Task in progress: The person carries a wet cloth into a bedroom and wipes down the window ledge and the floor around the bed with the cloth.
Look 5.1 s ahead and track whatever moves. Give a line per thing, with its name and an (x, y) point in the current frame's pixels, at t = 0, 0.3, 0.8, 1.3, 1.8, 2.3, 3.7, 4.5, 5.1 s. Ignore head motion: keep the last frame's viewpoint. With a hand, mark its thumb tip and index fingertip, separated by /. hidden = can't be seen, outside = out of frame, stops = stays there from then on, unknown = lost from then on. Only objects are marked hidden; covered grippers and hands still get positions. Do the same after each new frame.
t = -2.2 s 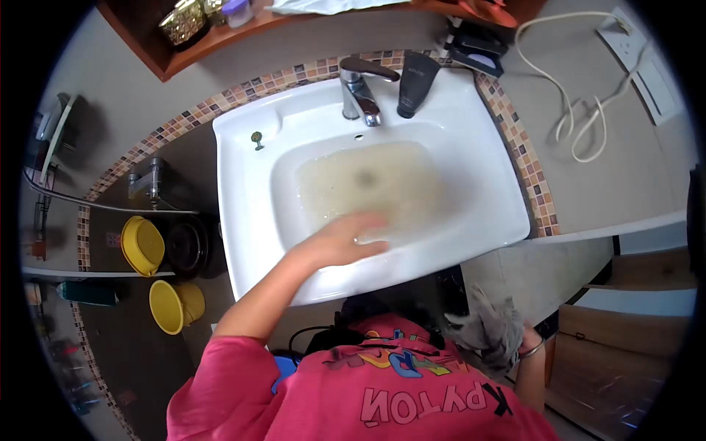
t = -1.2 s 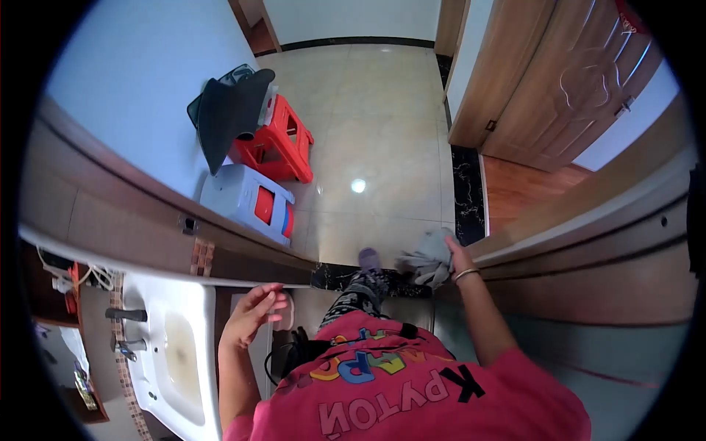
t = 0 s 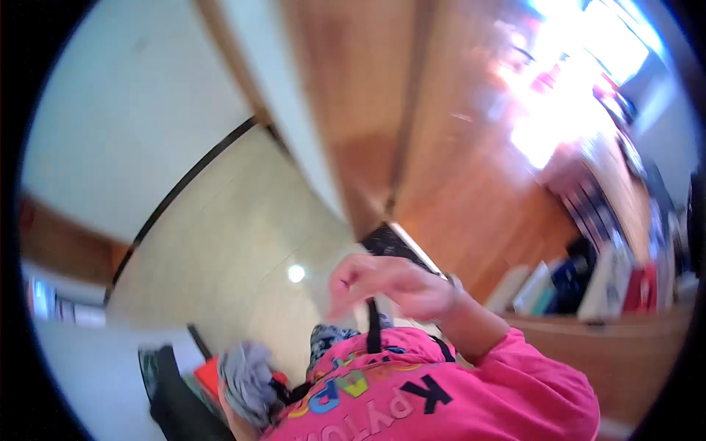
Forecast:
grey cloth: (249, 383) (197, 282) (178, 131) (183, 98) (217, 54) (221, 65) (282, 19) (295, 8) (267, 16)
wooden door with metal handle: hidden (272, 12) (272, 12) (272, 12) (283, 18) (285, 28) (321, 7) hidden hidden
left hand: (231, 367)/(245, 355) (175, 285)/(190, 275) (166, 126)/(179, 124) (175, 94)/(186, 89) (216, 49)/(224, 51) (223, 58)/(231, 61) (279, 16)/(286, 16) (288, 4)/(288, 12) (267, 13)/(269, 16)
right hand: (397, 312)/(336, 313) (161, 98)/(105, 139) (163, 41)/(153, 48) (227, 52)/(226, 39) (241, 39)/(250, 33) (254, 32)/(264, 20) outside (298, 3)/(297, 7) (271, 6)/(270, 9)

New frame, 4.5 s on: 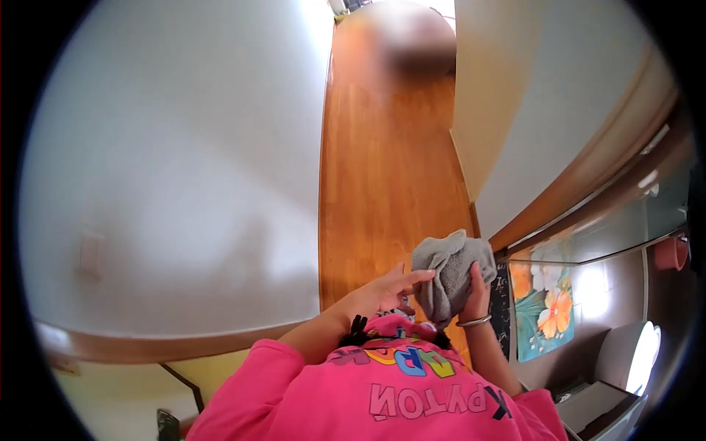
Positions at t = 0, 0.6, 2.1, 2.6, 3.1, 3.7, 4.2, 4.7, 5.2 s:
grey cloth: (450, 273) (412, 205) (356, 65) (332, 45) (335, 40) (340, 19) (360, 8) outside outside
left hand: (432, 273)/(424, 263) (393, 132)/(399, 134) (342, 10)/(350, 13) outside outside outside outside outside outside
right hand: (475, 262)/(468, 253) (409, 126)/(405, 129) (413, 75)/(417, 78) (396, 25)/(400, 26) (386, 29)/(390, 33) outside outside outside outside

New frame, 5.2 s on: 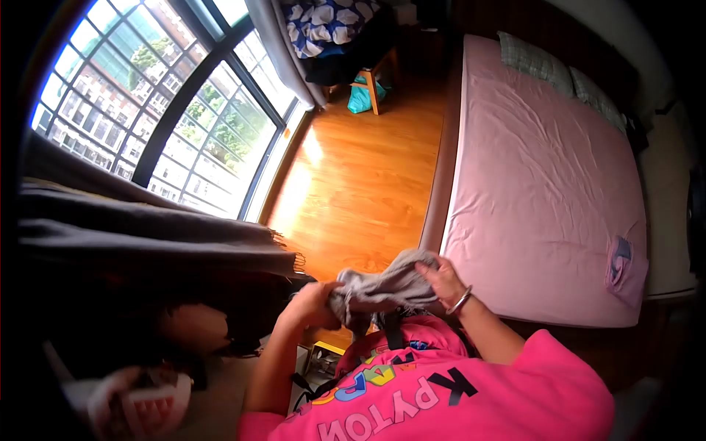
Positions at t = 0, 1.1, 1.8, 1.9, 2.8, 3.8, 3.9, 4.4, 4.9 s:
grey cloth: (383, 290) (392, 131) (419, 103) (416, 87) (420, 91) stops
left hand: (340, 324)/(343, 295) (386, 37)/(399, 39) (402, 29)/(399, 28) (400, 25)/(397, 22) (396, 34)/(395, 40) (406, 12)/(405, 18) (405, 12)/(404, 16) (406, 31)/(405, 38) (430, 70)/(431, 79)
right hand: (416, 264)/(410, 257) (418, 59)/(411, 65) (443, 49)/(446, 52) (443, 39)/(445, 40) (441, 68)/(445, 73) (468, 42)/(469, 45) (463, 33)/(463, 35) (412, 23)/(411, 25) (400, 37)/(399, 39)

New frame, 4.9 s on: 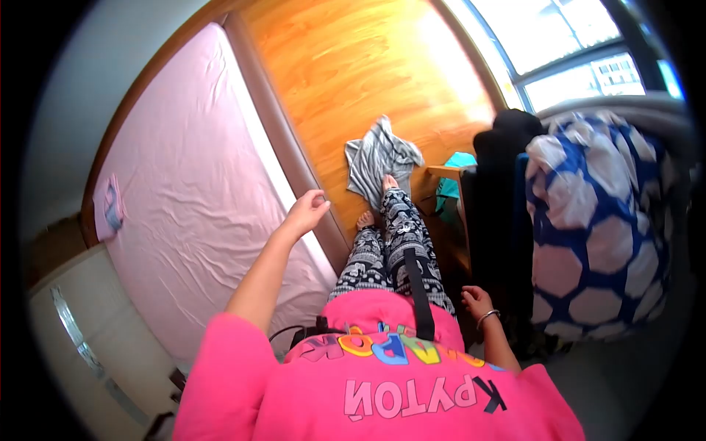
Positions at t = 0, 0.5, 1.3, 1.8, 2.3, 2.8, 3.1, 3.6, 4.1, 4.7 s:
grey cloth: (381, 161) (381, 161) (356, 198) (383, 162) (353, 139) (363, 178) (349, 175) (318, 271) (304, 215) (312, 229)
left hand: (328, 205)/(321, 192) (343, 191)/(345, 169) (372, 212)/(350, 207) (385, 196)/(386, 168) (364, 165)/(358, 143) (362, 154)/(354, 146) (355, 167)/(342, 154) (280, 293)/(272, 285) (295, 284)/(286, 277) (323, 202)/(313, 190)
right hand: (463, 289)/(462, 285) (395, 169)/(377, 143) (381, 212)/(362, 201) (398, 200)/(393, 178) (374, 166)/(363, 145) (367, 186)/(357, 166) (358, 169)/(352, 162) (342, 265)/(329, 272) (302, 203)/(298, 203) (326, 227)/(318, 224)

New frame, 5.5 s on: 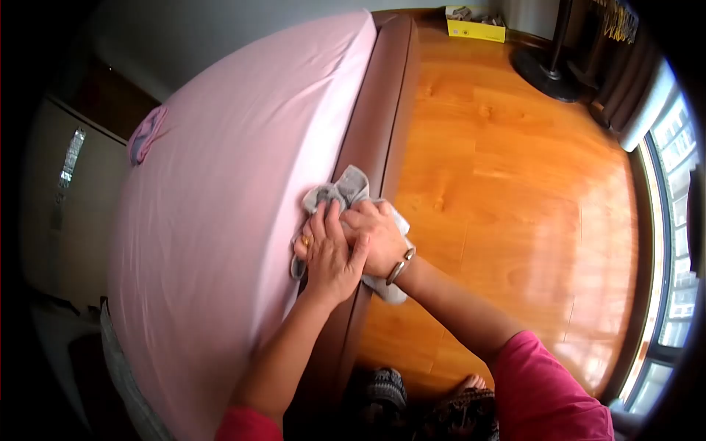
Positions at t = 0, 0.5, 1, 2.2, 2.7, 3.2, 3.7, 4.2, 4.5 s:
grey cloth: (353, 226) (399, 58) (435, 249) (478, 337) (520, 222) (531, 320) (556, 363) (556, 290) (566, 256)
left hand: (368, 233)/(333, 199) (399, 119)/(388, 92) (409, 132)/(403, 107) (466, 366)/(475, 333) (511, 225)/(514, 218) (513, 326)/(528, 318) (541, 368)/(552, 370) (557, 266)/(556, 267) (519, 272)/(538, 255)
right hand: (341, 246)/(337, 232) (390, 52)/(400, 43) (449, 273)/(433, 257) (483, 350)/(477, 336) (529, 239)/(522, 226) (535, 335)/(538, 327) (561, 379)/(557, 372) (568, 280)/(565, 273) (567, 281)/(563, 277)

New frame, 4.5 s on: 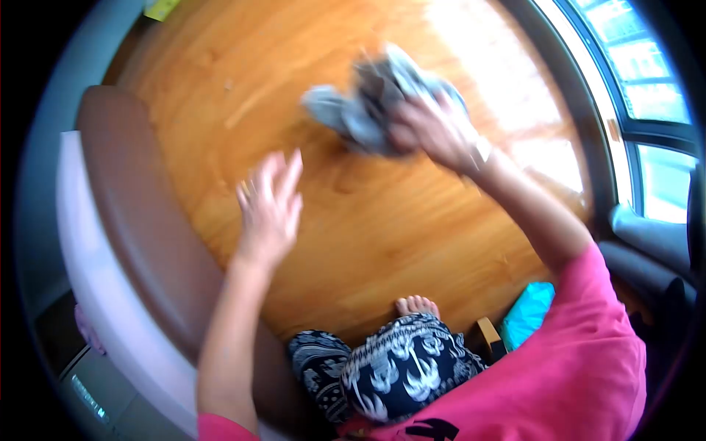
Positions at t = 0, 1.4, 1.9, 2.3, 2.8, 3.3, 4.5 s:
grey cloth: (381, 105) (493, 231) (262, 64) (575, 263) (516, 57) (576, 268) (541, 66)
left hand: (304, 202)/(307, 159) (268, 142)/(226, 76) (271, 197)/(227, 124) (261, 187)/(221, 117) (362, 101)/(306, 34) (359, 105)/(302, 37) (365, 98)/(302, 33)
right hand: (414, 138)/(401, 137) (502, 247)/(546, 217) (278, 83)/(287, 43) (562, 277)/(568, 271) (505, 84)/(519, 65) (585, 244)/(588, 275) (521, 72)/(529, 46)

